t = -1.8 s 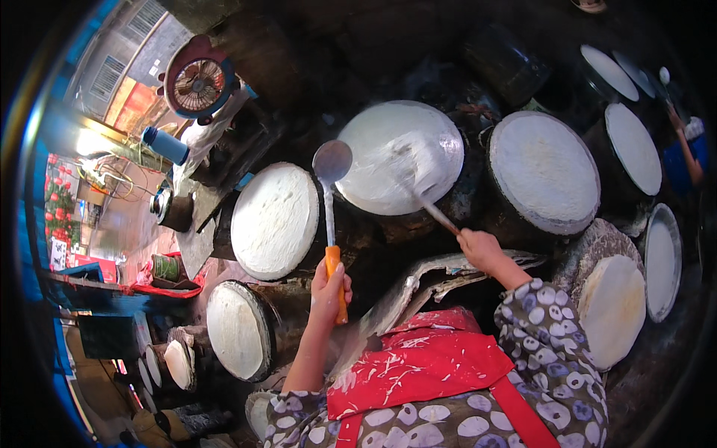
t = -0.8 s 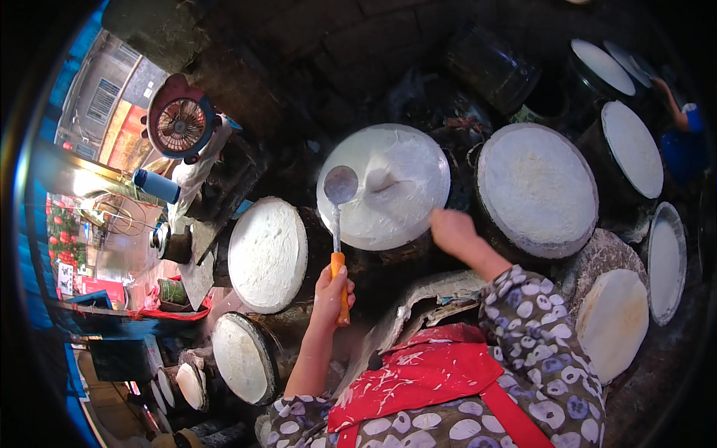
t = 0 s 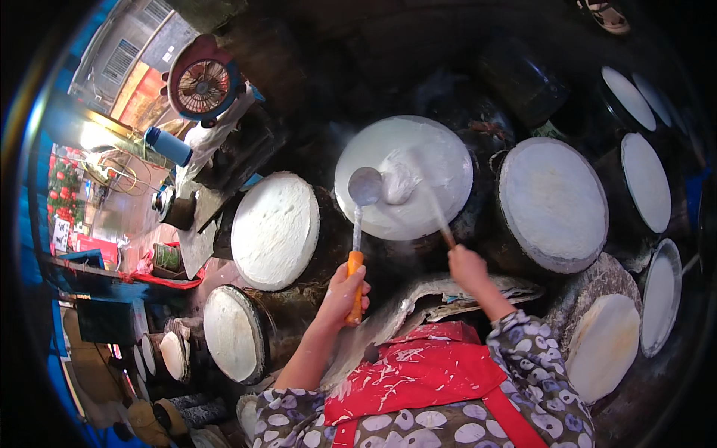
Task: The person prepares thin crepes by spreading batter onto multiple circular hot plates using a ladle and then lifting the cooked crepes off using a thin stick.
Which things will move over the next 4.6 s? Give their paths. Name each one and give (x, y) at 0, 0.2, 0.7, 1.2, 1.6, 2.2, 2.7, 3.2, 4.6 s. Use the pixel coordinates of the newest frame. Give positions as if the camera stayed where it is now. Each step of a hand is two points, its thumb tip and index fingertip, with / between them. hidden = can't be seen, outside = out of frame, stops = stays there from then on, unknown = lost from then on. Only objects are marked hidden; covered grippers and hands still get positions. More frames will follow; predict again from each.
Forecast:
metal ladle with orange handle: (357, 237) (349, 242) (315, 239) (282, 336) (282, 428) outside outside outside (292, 421)
long thin spatula with wooden handle: (435, 207) (391, 222) (442, 159) (403, 232) (328, 290) outside (190, 386) (429, 368) (402, 356)
thin round crepe: (249, 414) (249, 414) (249, 414) (249, 414) (249, 414) outside (236, 441) outside (577, 321)
left hand: (363, 267)/(363, 266) (350, 271)/(362, 265) (308, 267)/(327, 257) (288, 364)/(303, 348) (298, 446)/(301, 435) outside outside outside (299, 445)/(310, 430)
right hand: (448, 251)/(454, 255) (405, 267)/(409, 270) (454, 211)/(461, 215) (450, 247)/(457, 245) (391, 303)/(390, 300) outside/(308, 444) (242, 407)/(245, 404) (402, 409)/(412, 404) (466, 359)/(469, 354)

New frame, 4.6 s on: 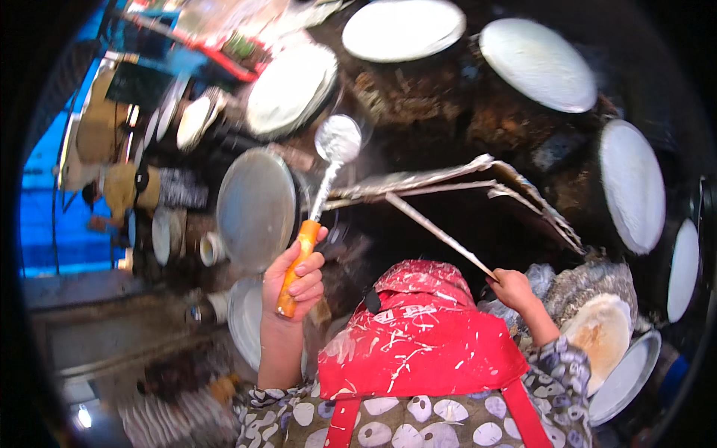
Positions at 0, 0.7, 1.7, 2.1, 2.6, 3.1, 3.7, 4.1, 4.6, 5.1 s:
metal ladle with orange handle: (317, 209) (234, 312) (226, 311) (228, 314) (231, 324) (229, 301) (261, 355) (275, 354) stops
long thin spatula with wooden handle: (443, 236) hidden (375, 229) (379, 224) (389, 236) (414, 262) (384, 259) (399, 259) (383, 260) (366, 267)
left hand: (300, 247)/(329, 235) (227, 348)/(245, 328) (218, 344)/(234, 328) (219, 345)/(235, 329) (227, 354)/(237, 337) (230, 329)/(240, 311) (259, 376)/(267, 360) (270, 374)/(280, 359) stops
right hand: (497, 281)/(500, 280) (353, 239)/(354, 245) (354, 236)/(352, 240) (357, 234)/(354, 238) (377, 240)/(376, 247) (451, 284)/(464, 285) (426, 279)/(430, 279) (433, 279)/(439, 282) (420, 287)/(424, 288) (408, 296)/(413, 295)

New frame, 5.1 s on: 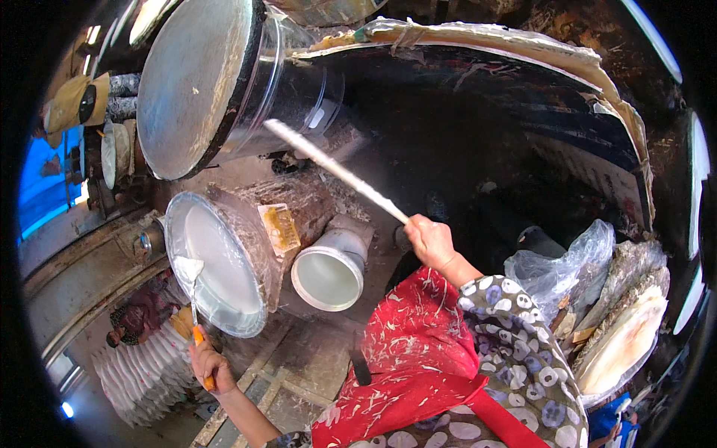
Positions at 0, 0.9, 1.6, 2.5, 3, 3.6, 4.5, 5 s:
metal ladle with orange handle: (195, 317) (180, 373) (227, 271) (181, 361) (199, 350) (190, 334) (70, 185) (144, 67)
long thin spatula with wooden handle: (339, 171) (347, 228) (375, 233) (195, 295) (235, 281) (241, 272) (223, 50) (271, 15)
left hand: (189, 346)/(200, 326) (199, 396)/(196, 378) (242, 285)/(246, 280) (205, 386)/(204, 368) (223, 365)/(221, 351) (204, 344)/(209, 335) (91, 218)/(97, 199) (155, 100)/(167, 87)
right hand: (404, 228)/(411, 227) (421, 260)/(437, 259) (443, 278)/(460, 278) (255, 320)/(274, 330) (305, 309)/(325, 309) (309, 304)/(325, 311) (293, 129)/(292, 125) (319, 85)/(316, 74)

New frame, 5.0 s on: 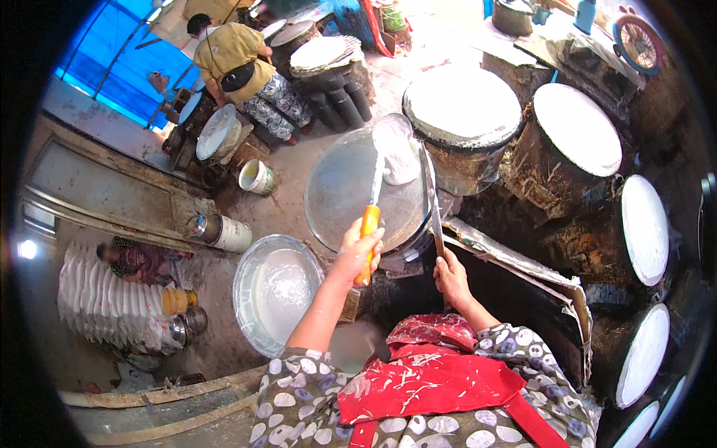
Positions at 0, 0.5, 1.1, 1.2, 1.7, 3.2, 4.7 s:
metal ladle with orange handle: (375, 196) (366, 179) (316, 194) (317, 196) (309, 214) (298, 269) (339, 284)
long thin spatula with wooden handle: (432, 202) (404, 210) (401, 184) (394, 188) (359, 182) (369, 150) (420, 215)
left hand: (382, 230)/(379, 217) (368, 215)/(355, 190) (326, 227)/(310, 204) (325, 231)/(309, 207) (322, 251)/(306, 231) (312, 297)/(312, 296) (343, 336)/(324, 314)
right hand: (437, 259)/(435, 248) (402, 259)/(408, 245) (402, 229)/(403, 231) (399, 234)/(401, 233) (396, 226)/(400, 212) (409, 187)/(404, 178) (464, 271)/(462, 260)

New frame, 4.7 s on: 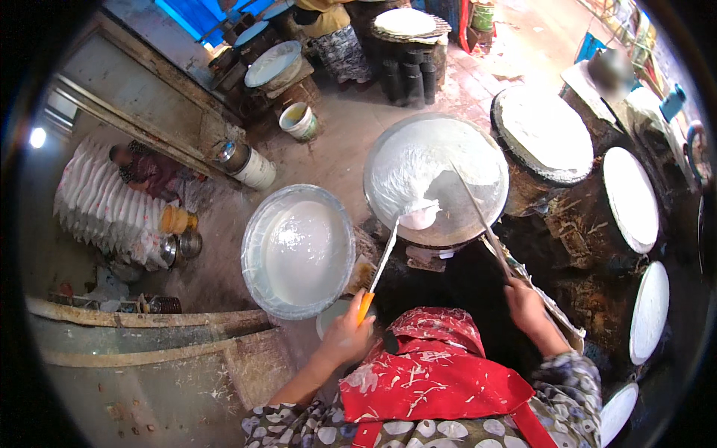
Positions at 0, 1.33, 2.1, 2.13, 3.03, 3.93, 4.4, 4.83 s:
metal ladle with orange handle: (383, 263) (353, 242) (385, 232) (382, 232) (386, 217) (350, 221) (307, 244) (335, 240)
long thin spatula with wooden handle: (482, 222) (430, 243) (448, 176) (448, 181) (477, 215) (442, 193) (454, 202) (424, 249)
left hand: (371, 318)/(357, 289) (348, 281)/(356, 273) (374, 265)/(381, 261) (374, 265)/(381, 260) (384, 249)/(381, 250) (337, 235)/(357, 236) (294, 262)/(314, 262) (318, 260)/(341, 258)
right hand: (505, 290)/(505, 279) (463, 294)/(465, 295) (483, 225)/(483, 227) (481, 232)/(481, 234) (475, 279)/(477, 281) (444, 252)/(446, 252) (457, 270)/(461, 269) (464, 300)/(471, 301)

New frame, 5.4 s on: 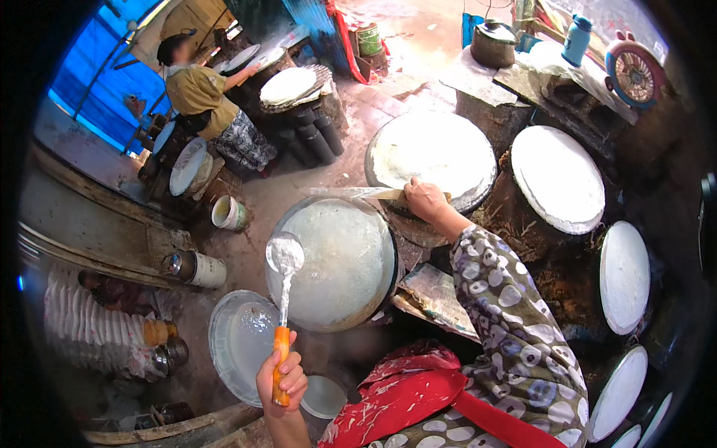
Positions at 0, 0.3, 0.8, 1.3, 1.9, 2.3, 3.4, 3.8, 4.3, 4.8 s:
metal ladle with orange handle: (283, 314) (293, 301) (392, 291) (484, 333) (515, 333) (466, 310) (301, 354) (287, 365) (254, 380) (239, 365)
long thin spatula with wooden handle: (358, 193) (388, 109) (660, 250) hidden outside (526, 306) (341, 329) (302, 336) (269, 344) (322, 320)
thin round crepe: (431, 155) (427, 157) (588, 333) outside outside outside hidden hidden hidden hidden
left hand: (275, 352)/(292, 336) (286, 340)/(302, 323) (362, 313)/(386, 308) (451, 335)/(468, 343) (492, 331)/(504, 344) (439, 340)/(457, 334) (308, 372)/(307, 374) (291, 387)/(301, 382) (267, 390)/(275, 387) (250, 382)/(254, 373)
right hand: (411, 197)/(412, 192) (446, 155)/(451, 156) (634, 316)/(631, 324) outside outside (517, 368)/(516, 374) (378, 350)/(387, 352) (336, 360)/(344, 369) (322, 362)/(326, 362) (359, 346)/(367, 353)

